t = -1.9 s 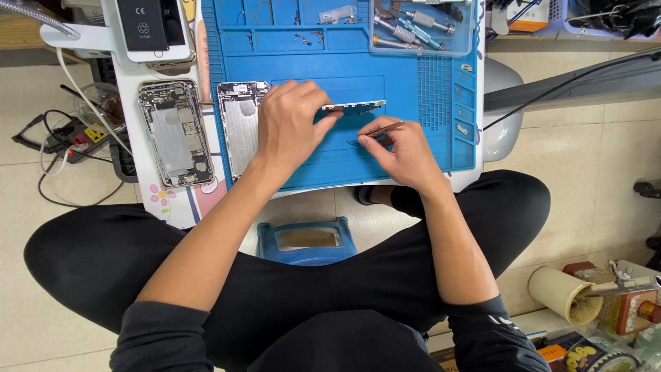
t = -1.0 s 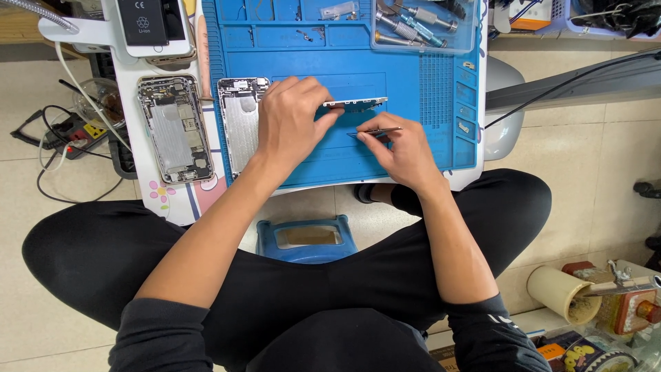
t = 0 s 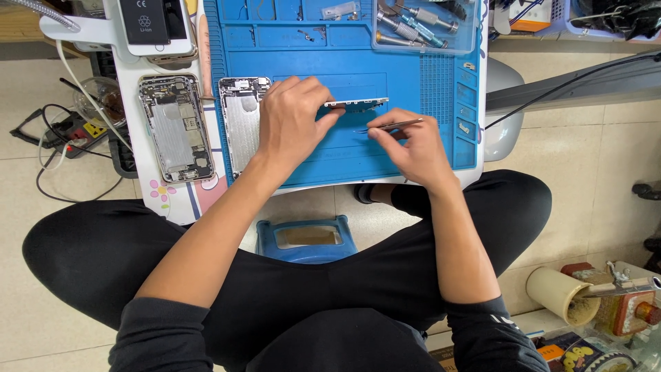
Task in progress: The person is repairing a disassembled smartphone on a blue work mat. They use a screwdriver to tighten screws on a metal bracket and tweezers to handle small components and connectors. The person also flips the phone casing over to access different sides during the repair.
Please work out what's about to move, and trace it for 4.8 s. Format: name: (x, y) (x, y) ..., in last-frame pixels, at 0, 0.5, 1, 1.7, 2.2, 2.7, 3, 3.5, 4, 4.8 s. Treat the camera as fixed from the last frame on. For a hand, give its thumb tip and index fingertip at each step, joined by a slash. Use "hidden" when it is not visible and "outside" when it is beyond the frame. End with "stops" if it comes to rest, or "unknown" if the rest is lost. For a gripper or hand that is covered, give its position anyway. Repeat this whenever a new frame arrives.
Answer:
metal tweezers: (393, 125) (515, 92) (500, 91) (514, 87) (422, 96) (432, 89) (431, 88) (434, 96) stops
silver precision screwdriver: (429, 18) (429, 18) (429, 18) (429, 18) (429, 18) (429, 18) (429, 18) (429, 18) (430, 12) (462, 16)
left hand: (337, 110)/(330, 106) (338, 110)/(331, 105) (338, 112)/(331, 106) (338, 111)/(332, 105) (338, 111)/(331, 105) (339, 109)/(338, 94) (337, 111)/(331, 105) (340, 112)/(324, 104) (339, 110)/(333, 104) (338, 114)/(342, 98)
right hand: (371, 129)/(370, 128) (498, 87)/(495, 84) (483, 92)/(479, 90) (495, 81)/(492, 77) (414, 99)/(412, 78) (432, 100)/(422, 94) (427, 96)/(429, 86) (456, 30)/(449, 30) (436, 19)/(440, 8) (450, 13)/(449, 10)

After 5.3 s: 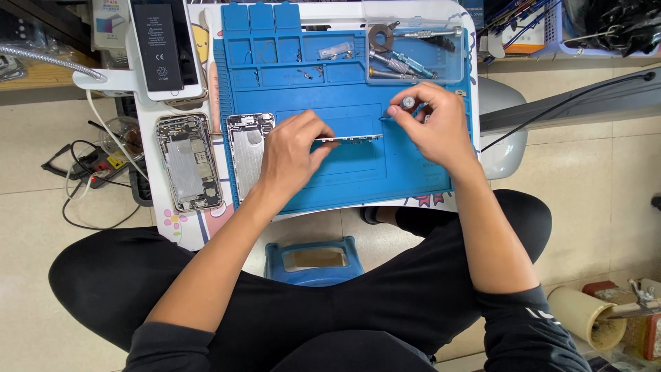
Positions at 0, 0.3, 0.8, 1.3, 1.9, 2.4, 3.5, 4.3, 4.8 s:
silver precision screwdriver: (403, 106) (401, 103) (415, 114) (404, 121) (400, 123) (390, 122) stops
right hand: (393, 111)/(392, 104) (391, 114)/(391, 107) (393, 117)/(400, 113) (383, 128)/(386, 122) (380, 130)/(385, 123) (375, 129)/(406, 97) (383, 129)/(398, 103) (401, 119)/(396, 101) (381, 126)/(393, 103)

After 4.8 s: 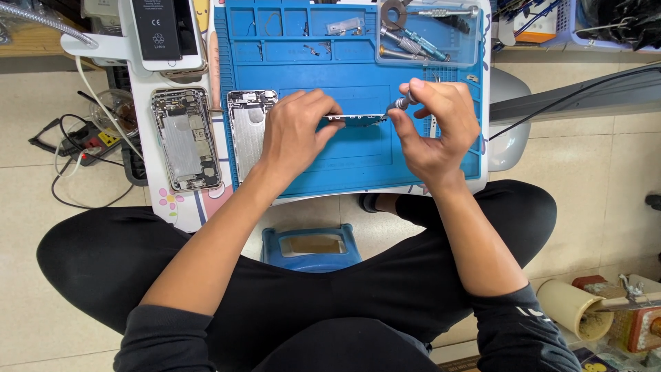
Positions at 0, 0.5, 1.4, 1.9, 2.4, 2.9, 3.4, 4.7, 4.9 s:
silver precision screwdriver: (403, 103) (400, 102) (402, 96) (407, 94) (407, 94) (398, 93) (393, 93) (470, 59) (471, 34)
left hand: (337, 123)/(339, 116) (337, 124)/(339, 116) (343, 125)/(336, 115) (343, 124)/(335, 116) (343, 125)/(336, 115) (354, 114)/(347, 116) (356, 116)/(352, 112) (348, 112)/(345, 118) (346, 111)/(344, 118)
right hand: (394, 106)/(409, 80) (404, 100)/(411, 77) (382, 111)/(419, 70) (389, 110)/(427, 63) (387, 107)/(438, 63) (378, 99)/(443, 62) (374, 100)/(436, 61) (480, 40)/(489, 56) (472, 33)/(477, 20)

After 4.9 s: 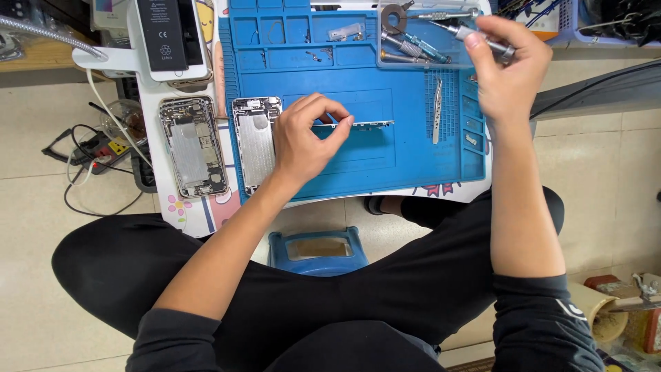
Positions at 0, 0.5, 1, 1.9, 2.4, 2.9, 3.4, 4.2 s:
metal tweezers: (437, 112) (437, 112) (437, 112) (437, 112) (429, 111) (440, 92) (418, 100) (398, 102)
silver precision screwdriver: (470, 36) (456, 25) (432, 32) (429, 39) stops
right hand: (471, 35)/(475, 22) (456, 28)/(455, 13) (429, 31)/(428, 22) (439, 102)/(436, 82) (435, 102)/(416, 104) (424, 83)/(447, 69) (404, 103)/(404, 101) (380, 100)/(375, 104)

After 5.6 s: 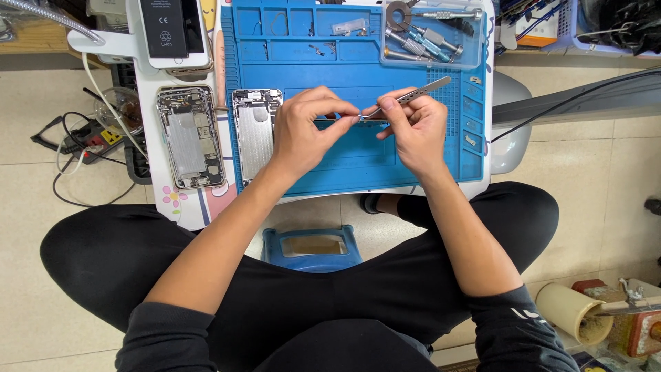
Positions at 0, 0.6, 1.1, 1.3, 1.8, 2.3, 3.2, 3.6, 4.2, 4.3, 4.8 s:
metal tweezers: (408, 97) (504, 74) (513, 80) (507, 83) (507, 82) (514, 72) (431, 112) (434, 106) (436, 84) stops
left hand: (352, 115)/(358, 113) (354, 108)/(354, 111) (356, 109)/(356, 112) (356, 109)/(355, 112) (356, 110)/(355, 114) (358, 116)/(356, 114) (347, 123)/(357, 111) (341, 118)/(352, 98) (342, 105)/(339, 90) (339, 95)/(339, 88) (340, 122)/(351, 111)
right hand: (383, 97)/(378, 101) (476, 68)/(467, 73) (495, 84)/(497, 94) (488, 87)/(490, 97) (488, 87)/(492, 96) (491, 68)/(487, 73) (417, 119)/(420, 108) (430, 118)/(427, 96) (382, 120)/(382, 124) (387, 114)/(385, 121) (395, 113)/(390, 113)

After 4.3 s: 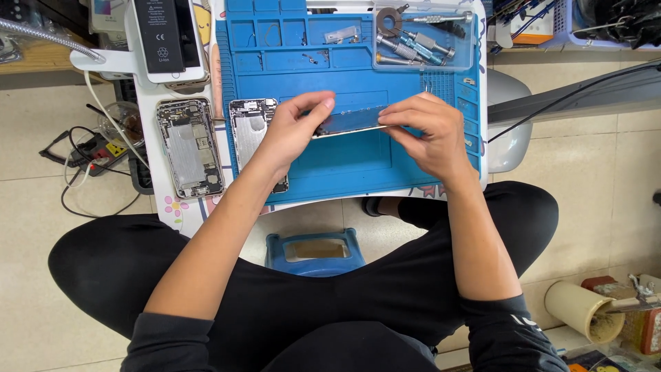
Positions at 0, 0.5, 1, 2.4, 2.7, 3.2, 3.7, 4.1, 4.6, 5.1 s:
metal tweezers: (427, 88) (427, 88) (427, 88) (425, 88) (370, 140) (362, 139) (361, 141) (360, 142) (360, 146) (361, 147)
left hand: (333, 102)/(333, 95) (335, 129)/(345, 117) (334, 128)/(337, 126) (346, 130)/(351, 127) (346, 131)/(351, 131) (344, 132)/(349, 136) (343, 137)/(348, 138) (344, 140)/(348, 139) (341, 147)/(346, 146) (341, 148)/(346, 147)
right hand: (380, 119)/(378, 126) (388, 118)/(383, 118) (390, 126)/(382, 124) (425, 96)/(428, 94) (373, 142)/(368, 148) (364, 141)/(360, 151) (363, 145)/(359, 155) (364, 147)/(358, 157) (365, 151)/(360, 163) (366, 153)/(360, 163)

